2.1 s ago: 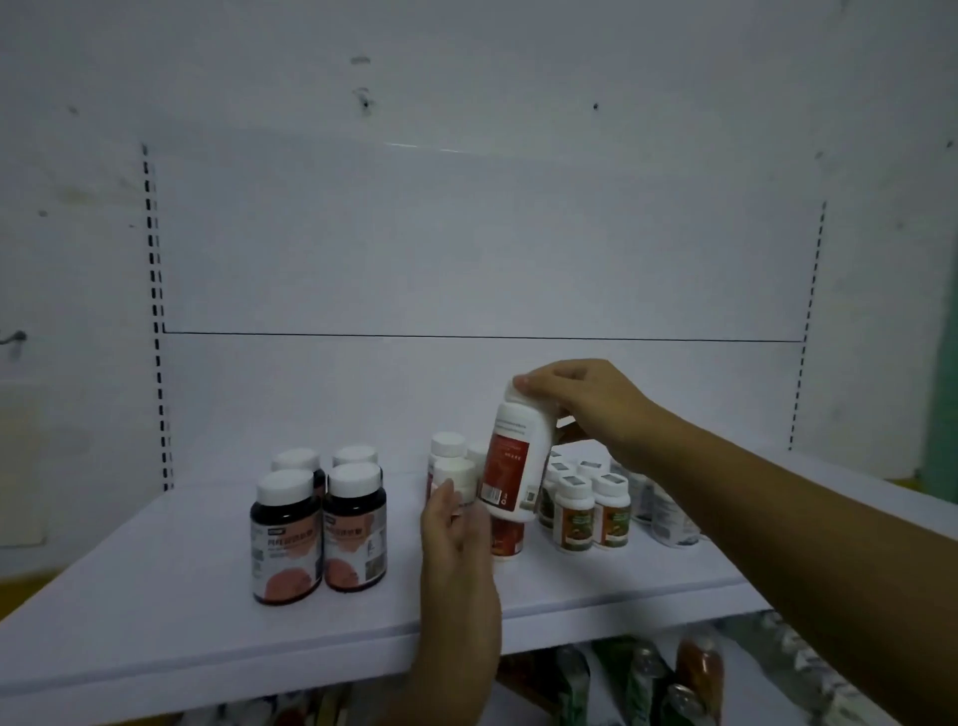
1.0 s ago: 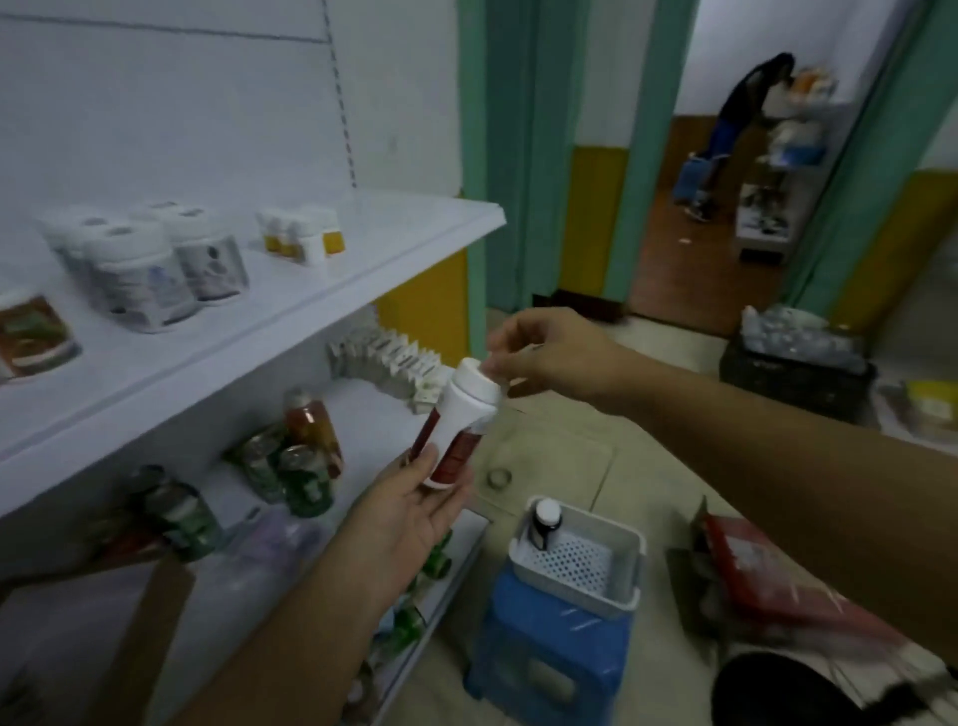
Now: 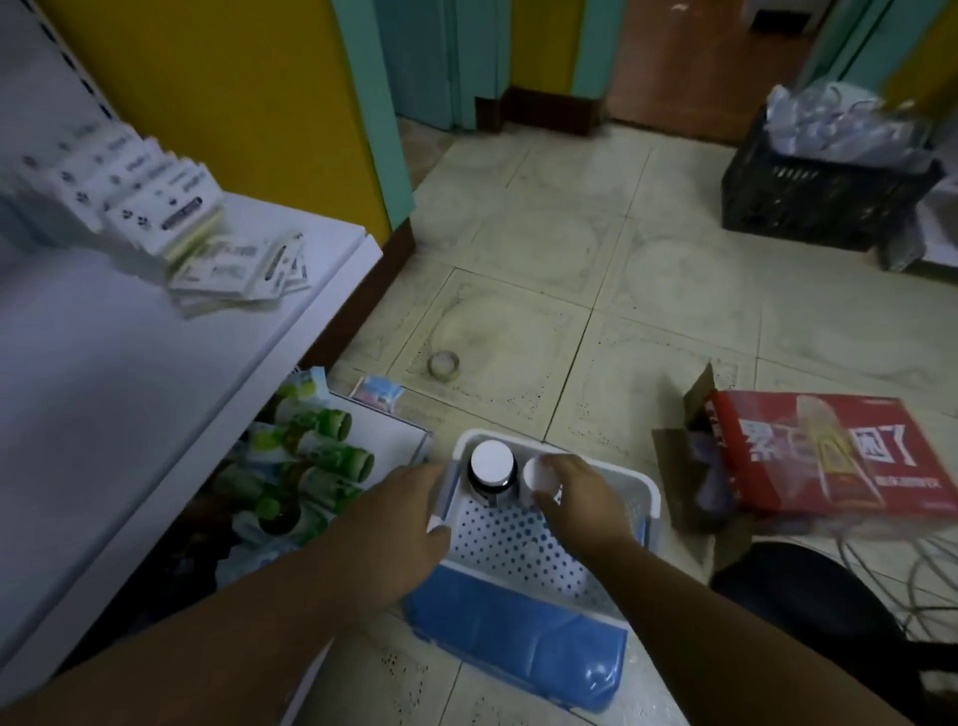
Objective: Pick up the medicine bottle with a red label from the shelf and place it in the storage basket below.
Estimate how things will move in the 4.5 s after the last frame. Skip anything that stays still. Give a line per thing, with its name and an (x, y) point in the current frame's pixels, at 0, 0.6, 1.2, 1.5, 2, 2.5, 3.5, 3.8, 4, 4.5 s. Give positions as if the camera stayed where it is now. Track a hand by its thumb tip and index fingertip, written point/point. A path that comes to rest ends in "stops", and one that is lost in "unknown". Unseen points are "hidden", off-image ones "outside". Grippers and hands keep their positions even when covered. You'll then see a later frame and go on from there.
right hand: (534, 490)/(541, 456) (349, 472)/(335, 240) unknown

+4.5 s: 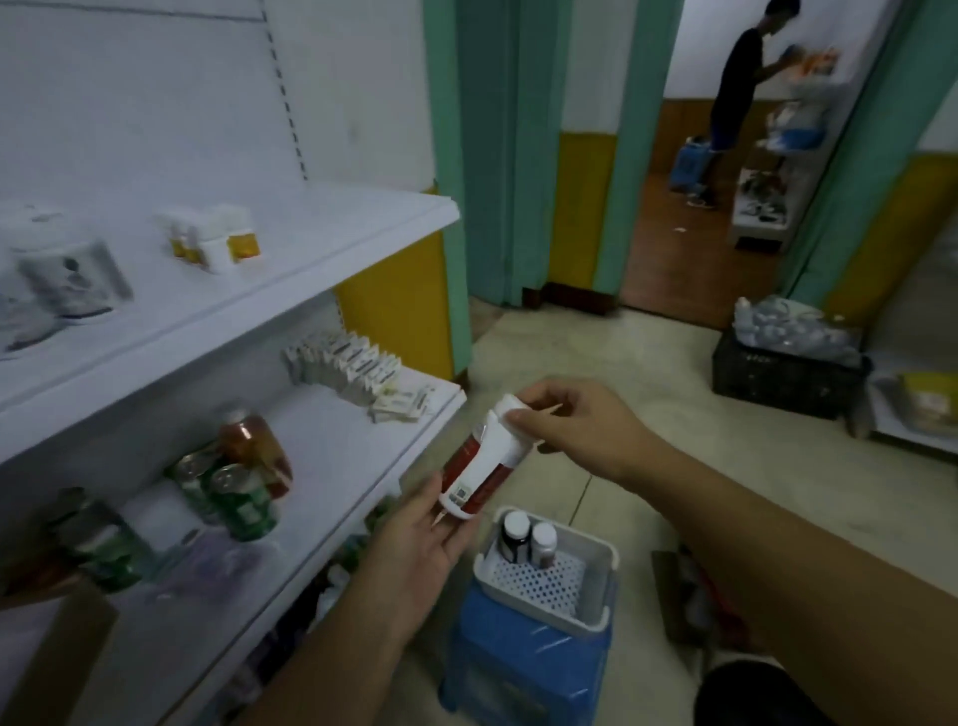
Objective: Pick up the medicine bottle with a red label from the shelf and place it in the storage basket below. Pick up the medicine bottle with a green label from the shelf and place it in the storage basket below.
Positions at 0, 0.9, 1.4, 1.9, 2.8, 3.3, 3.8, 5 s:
white medicine bottle with red label: (486, 457) (565, 547) hidden hidden hidden hidden hidden hidden
left hand: (444, 472)/(463, 468) (527, 558)/(518, 553) (512, 425)/(503, 397) (39, 412)/(20, 351) outside outside outside outside
right hand: (508, 410)/(509, 410) (564, 551)/(564, 535) (518, 485)/(510, 445) (120, 446)/(72, 365) outside outside outside outside

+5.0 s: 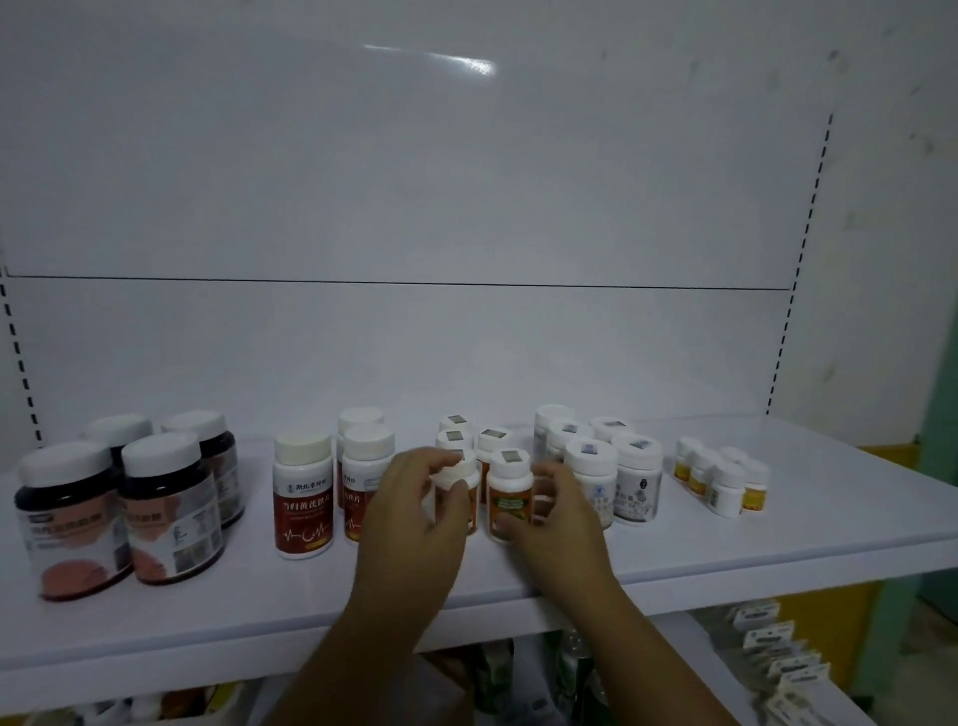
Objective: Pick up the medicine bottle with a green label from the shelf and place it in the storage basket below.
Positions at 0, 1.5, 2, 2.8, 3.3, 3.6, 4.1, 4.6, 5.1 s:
small bottle with green and orange label: (457, 491) (453, 538) (458, 505) (451, 492) stops
small bottle with green and orange label: (494, 451) (494, 451) (494, 451) (494, 451) (496, 446) (502, 408) (448, 455) (448, 472) (459, 478)
left hand: (460, 473)/(465, 446) (435, 495)/(421, 463) (430, 498)/(425, 473) (467, 512)/(445, 464) (468, 504)/(439, 454) (460, 504)/(423, 434) (415, 446)/(467, 456) (424, 484)/(456, 470) (426, 491)/(465, 471)
right hand: (493, 513)/(523, 465) (467, 561)/(457, 513) (454, 547)/(475, 505) (498, 498)/(497, 467) (480, 439)/(492, 436) (500, 370)/(512, 370) (429, 379)/(468, 413) (440, 392)/(464, 426) (476, 403)/(459, 422)

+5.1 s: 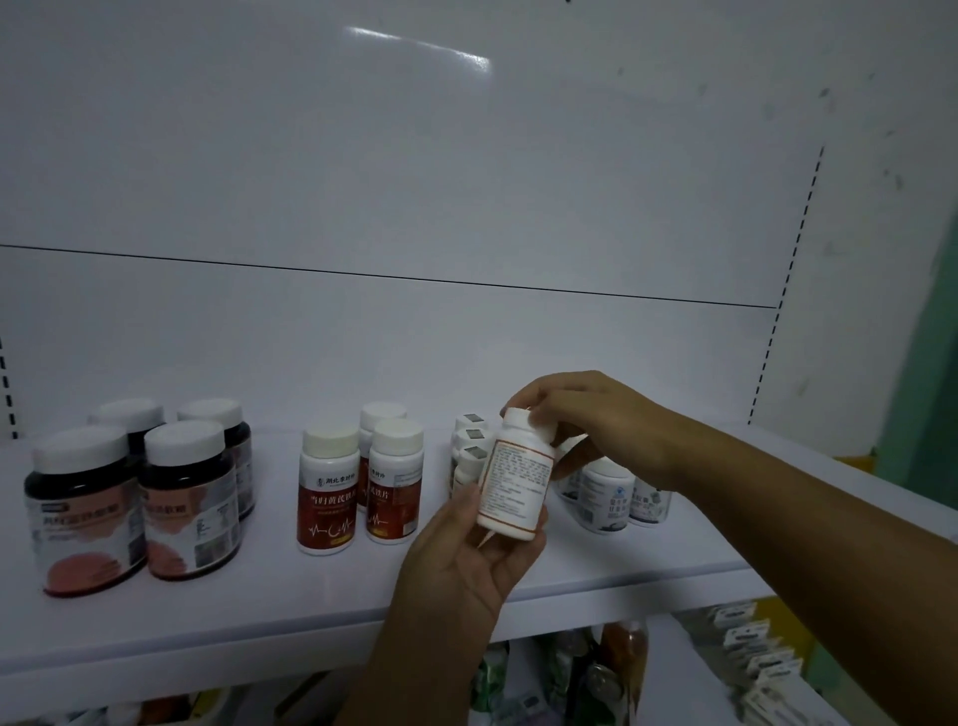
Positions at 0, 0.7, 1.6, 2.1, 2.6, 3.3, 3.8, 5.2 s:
small bottle with green and orange label: (516, 475) (522, 455) (511, 442) (515, 444) stops
small bottle with green and orange label: (467, 445) (467, 445) (467, 445) (472, 449) (502, 392) (701, 580) outside outside
left hand: (479, 487)/(508, 468) (527, 496)/(495, 456) (500, 493)/(446, 440) (511, 488)/(477, 450) (471, 482)/(458, 439) (685, 609)/(724, 629) outside outside
right hand: (525, 401)/(503, 420) (531, 375)/(520, 409) (502, 427)/(521, 438) (453, 437)/(483, 434) (493, 344)/(501, 344) (706, 509)/(697, 528) outside outside

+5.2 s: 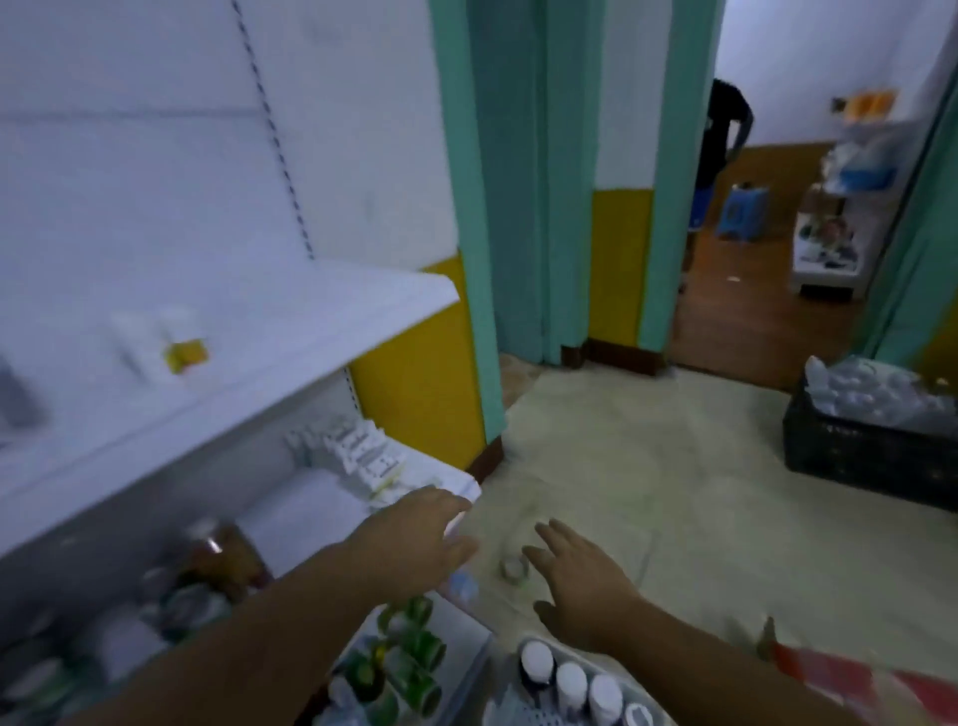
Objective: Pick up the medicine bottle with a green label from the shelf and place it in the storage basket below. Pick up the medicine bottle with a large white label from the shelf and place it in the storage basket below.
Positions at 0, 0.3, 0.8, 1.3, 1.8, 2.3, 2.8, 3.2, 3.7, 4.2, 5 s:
small bottle with green and orange label: outside outside outside outside outside (177, 410) (504, 574) (533, 692) (515, 711) hidden hidden
left hand: (480, 526)/(471, 482) (205, 466)/(213, 406) outside outside outside (54, 433)/(207, 433) (473, 585)/(499, 597) (485, 688)/(490, 685) (457, 695)/(456, 666) (424, 567)/(429, 505) outside
right hand: (529, 595)/(519, 533) (290, 535)/(283, 457) outside outside outside (111, 308)/(168, 323) (514, 535)/(510, 527) (535, 692)/(540, 671) (517, 721)/(511, 705) (476, 678)/(476, 608) outside

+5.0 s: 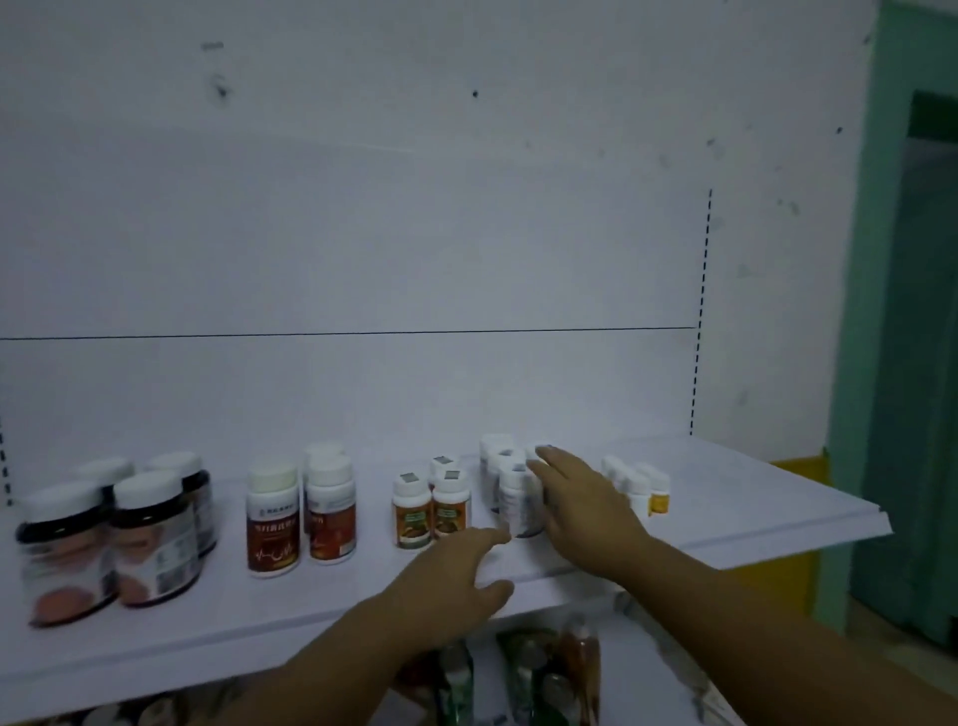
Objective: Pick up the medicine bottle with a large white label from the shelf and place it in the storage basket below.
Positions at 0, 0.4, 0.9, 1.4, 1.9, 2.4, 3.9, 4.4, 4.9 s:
wide medicine bottle with white label: (519, 500) (521, 505) (506, 475) (500, 521) (487, 515) (483, 536) (503, 543) (521, 498) (523, 499)
left hand: (518, 574)/(517, 520) (505, 549)/(510, 525) (478, 510)/(512, 535) (465, 531)/(521, 552) (499, 558)/(468, 526) (488, 561)/(472, 535) (526, 585)/(488, 532) (540, 517)/(511, 486) (533, 519)/(518, 468)
right hand: (536, 497)/(525, 451) (514, 482)/(511, 463) (491, 446)/(501, 436) (481, 447)/(529, 499) (508, 461)/(491, 464) (516, 494)/(503, 484) (517, 527)/(504, 489) (548, 481)/(566, 439) (576, 470)/(581, 448)

